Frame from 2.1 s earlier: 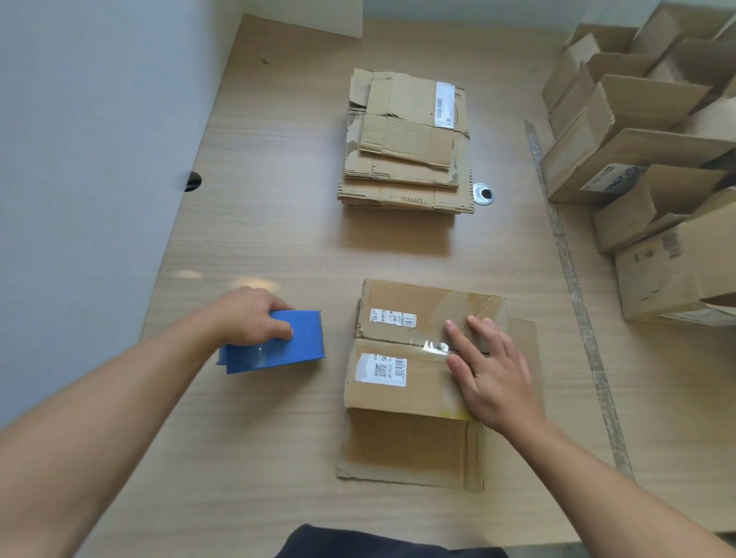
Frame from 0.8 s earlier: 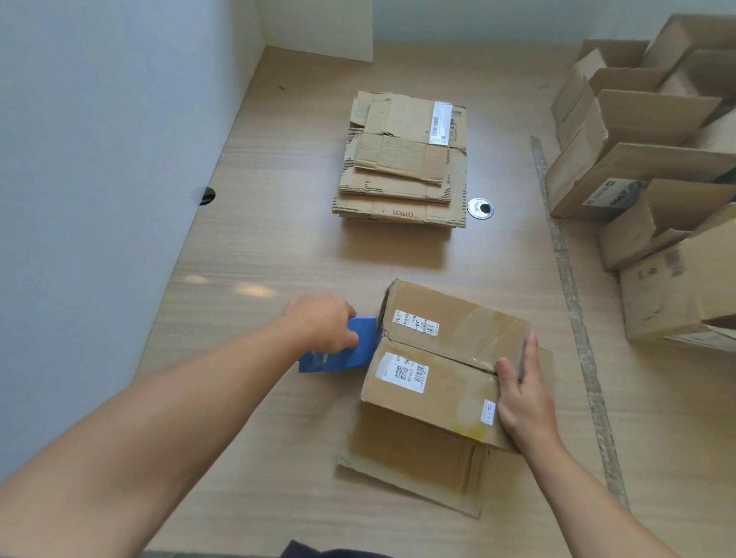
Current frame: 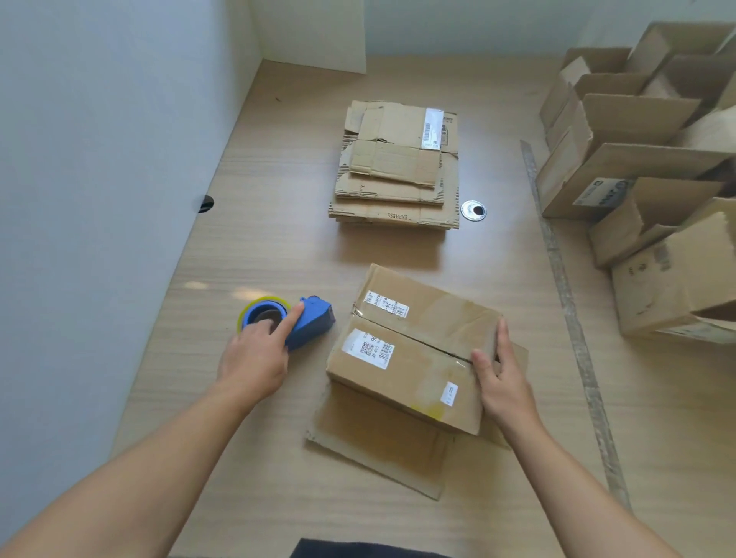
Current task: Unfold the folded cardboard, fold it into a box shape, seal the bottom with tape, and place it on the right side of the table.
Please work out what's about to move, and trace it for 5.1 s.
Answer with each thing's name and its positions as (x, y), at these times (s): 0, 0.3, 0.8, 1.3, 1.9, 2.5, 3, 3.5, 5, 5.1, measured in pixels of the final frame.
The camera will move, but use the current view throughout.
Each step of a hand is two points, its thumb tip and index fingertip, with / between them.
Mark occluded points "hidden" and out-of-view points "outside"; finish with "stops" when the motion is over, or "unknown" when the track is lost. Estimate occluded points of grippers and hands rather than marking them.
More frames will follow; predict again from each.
large cardboard box with white stickers: (416, 357) (408, 351) (405, 358) (411, 361) (419, 362) (437, 342) (452, 342) (458, 327) (489, 359) (493, 361)
left hand: (285, 339)/(296, 301) (383, 330)/(356, 308) (369, 322)/(362, 316) (360, 336)/(368, 340) (367, 335)/(357, 356) (414, 336)/(374, 328) (402, 325)/(400, 327) (408, 320)/(411, 302) (436, 385)/(461, 389) (444, 398)/(466, 406)
right hand: (474, 348)/(504, 316) (442, 354)/(466, 335) (459, 353)/(469, 341) (458, 354)/(462, 340) (474, 355)/(475, 371) (443, 349)/(533, 340) (506, 350)/(536, 353) (582, 345)/(579, 331) (562, 381)/(556, 343) (526, 389)/(519, 362)

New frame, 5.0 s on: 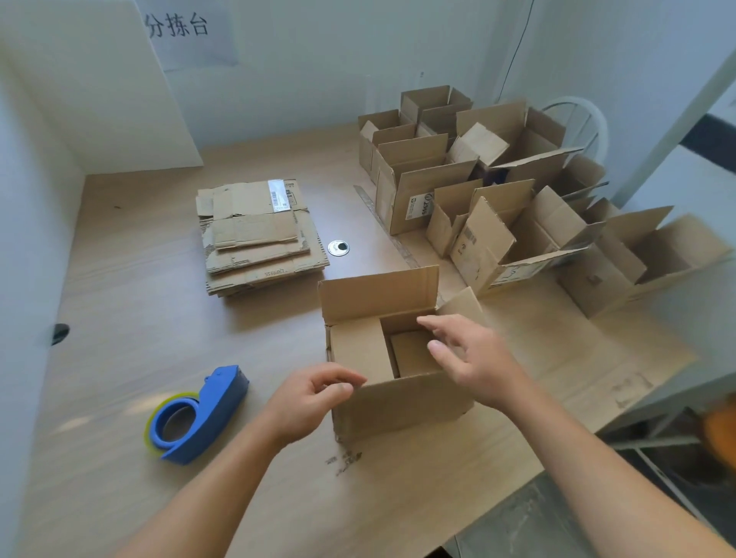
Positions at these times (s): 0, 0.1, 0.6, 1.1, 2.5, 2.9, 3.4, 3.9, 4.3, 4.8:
large cardboard box with white stickers: (397, 359) (401, 360) (408, 381) (386, 369) (520, 337) (513, 337) (545, 326) stops
stack of flattened cardboard: (261, 244) (261, 244) (261, 244) (261, 244) (261, 244) (261, 244) (261, 244) (261, 244) (263, 238) (220, 250)
small cardboard box with shipping label: (253, 214) (253, 214) (253, 214) (253, 214) (253, 214) (253, 214) (253, 214) (253, 214) (253, 213) (207, 227)
medium worn cardboard box: (258, 257) (258, 257) (258, 257) (258, 257) (258, 257) (258, 257) (258, 257) (258, 257) (267, 255) (227, 270)
left hand: (348, 387)/(369, 382) (357, 393)/(376, 392) (409, 401)/(398, 354) (305, 382)/(292, 344) (515, 338)/(496, 314) (510, 345)/(491, 325) (452, 319)/(434, 299) (279, 271)/(267, 260) (237, 249)/(213, 237) (196, 263)/(161, 252)
right hand: (432, 339)/(418, 315) (416, 360)/(406, 344) (416, 479)/(412, 409) (409, 449)/(406, 409) (614, 417)/(600, 379) (624, 392)/(596, 364) (524, 321)/(531, 314) (348, 266)/(349, 257) (297, 230)/(316, 219) (238, 237)/(266, 231)

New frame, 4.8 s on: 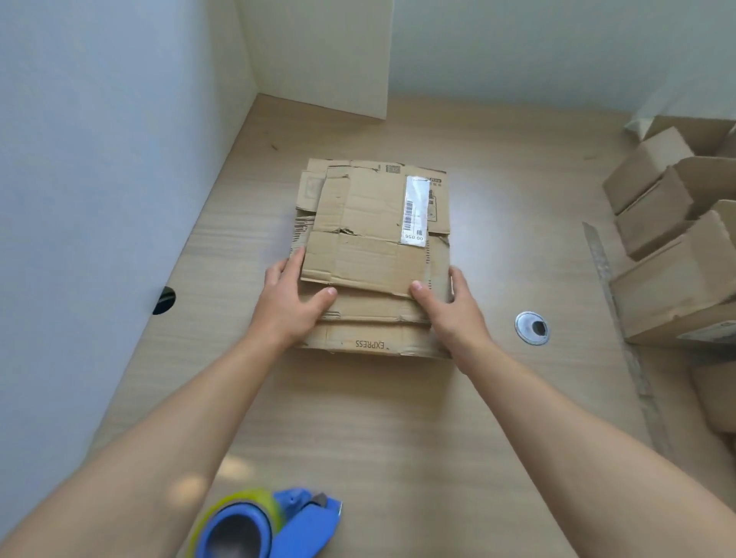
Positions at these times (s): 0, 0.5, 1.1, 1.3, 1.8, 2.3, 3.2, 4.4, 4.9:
stack of flattened cardboard: (370, 270) (252, 273) (236, 270) stops
small cardboard box with shipping label: (367, 232) (252, 243) (377, 318) (455, 444) outside outside outside outside outside
medium worn cardboard box: (370, 308) (251, 317) (220, 254) stops
left hand: (336, 288)/(300, 249) (198, 304)/(210, 256) (301, 319)/(306, 296) (387, 401)/(389, 392) outside/(479, 546) outside outside outside outside
right hand: (408, 281)/(442, 266) (289, 290)/(323, 268) (450, 337)/(472, 275) (556, 445)/(555, 377) outside outside outside outside outside

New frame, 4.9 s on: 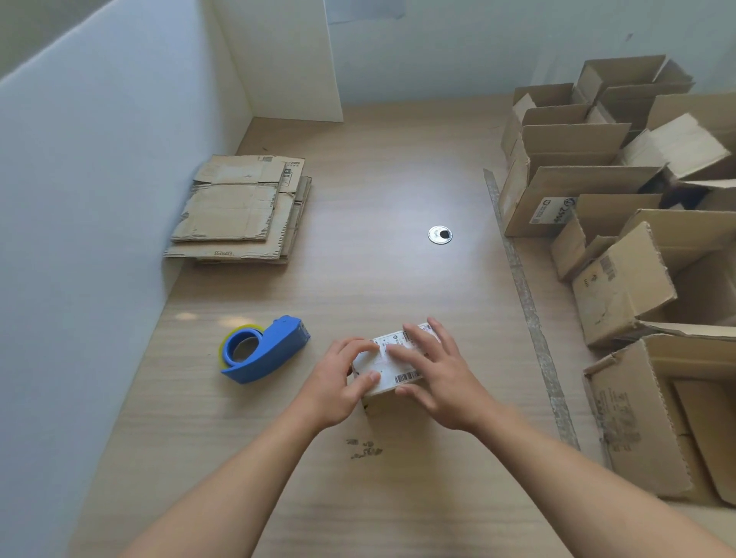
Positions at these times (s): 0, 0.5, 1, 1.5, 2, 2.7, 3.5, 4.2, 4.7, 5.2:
blue tape dispenser: (265, 350) (266, 344) (262, 345) (327, 334) (344, 339) (352, 346) (357, 346) (351, 345) (325, 346) (252, 352)
small cardboard box with shipping label: (393, 365) (386, 365) (376, 352) (380, 352) (384, 359) (400, 361) (389, 365) (387, 361) (382, 357) (365, 350)
left hand: (376, 372)/(380, 349) (284, 358)/(277, 319) (274, 349)/(268, 314) (326, 351)/(339, 306) (342, 364)/(373, 336) (347, 388)/(388, 344) (357, 366)/(386, 333) (352, 350)/(378, 315) (325, 342)/(356, 315) (260, 343)/(289, 321)
right hand: (396, 383)/(393, 341) (396, 381)/(388, 346) (382, 366)/(376, 345) (392, 329)/(391, 295) (391, 344)/(379, 334) (441, 326)/(449, 332) (414, 341)/(422, 351) (405, 333)/(400, 318) (394, 331)/(397, 317) (394, 332)/(395, 319)

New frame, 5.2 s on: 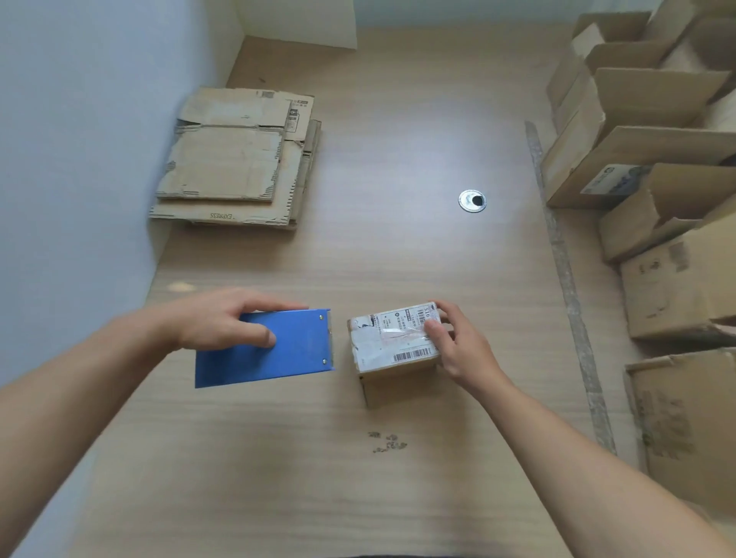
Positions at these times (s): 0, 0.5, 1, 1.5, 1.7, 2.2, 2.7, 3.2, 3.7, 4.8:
blue tape dispenser: (267, 347) (281, 359) (326, 364) (274, 346) (274, 352) stops
small cardboard box with shipping label: (396, 344) (389, 343) (388, 345) (398, 353) (400, 360) (420, 371) (440, 387) (454, 399) (459, 413) (439, 441)
left hand: (277, 342)/(311, 315) (290, 348)/(316, 331) (327, 342)/(331, 328) (296, 359)/(288, 316) (373, 360)/(347, 325) (386, 347)/(379, 334) (376, 345)/(382, 331) (410, 389)/(397, 351) (395, 393)/(401, 380) (360, 398)/(380, 372)
right hand: (426, 321)/(425, 304) (428, 321)/(426, 305) (394, 330)/(421, 307) (421, 326)/(428, 307) (423, 333)/(436, 320) (432, 347)/(442, 340) (478, 328)/(465, 328) (459, 381)/(452, 357) (441, 377)/(475, 352) (419, 436)/(441, 443)

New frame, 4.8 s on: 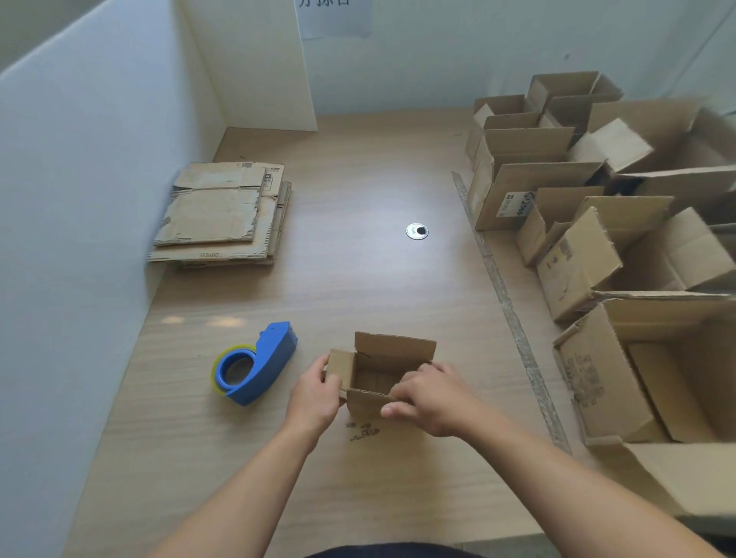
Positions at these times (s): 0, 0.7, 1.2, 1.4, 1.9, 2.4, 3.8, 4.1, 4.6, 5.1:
small cardboard box with shipping label: (385, 375) (392, 359) (420, 212) (425, 179) (442, 142) (444, 126) (440, 132) stops
medium worn cardboard box: (210, 207) (210, 207) (210, 207) (210, 207) (210, 207) (210, 207) (213, 220) (218, 215) (208, 188) (321, 239)
left hand: (331, 381)/(347, 358) (329, 363)/(331, 343) (354, 218)/(351, 205) (363, 185)/(359, 178) (380, 164)/(379, 158) (367, 164)/(365, 158) (223, 240)/(223, 225) (236, 241)/(237, 221) (198, 208)/(208, 194) (235, 240)/(244, 231)
right hand: (382, 402)/(403, 411) (374, 406)/(373, 381) (408, 243)/(404, 225) (418, 196)/(413, 185) (440, 150)/(437, 146) (432, 132)/(426, 127) (230, 201)/(227, 204) (270, 226)/(274, 222) (276, 209)/(282, 208) (363, 208)/(373, 189)

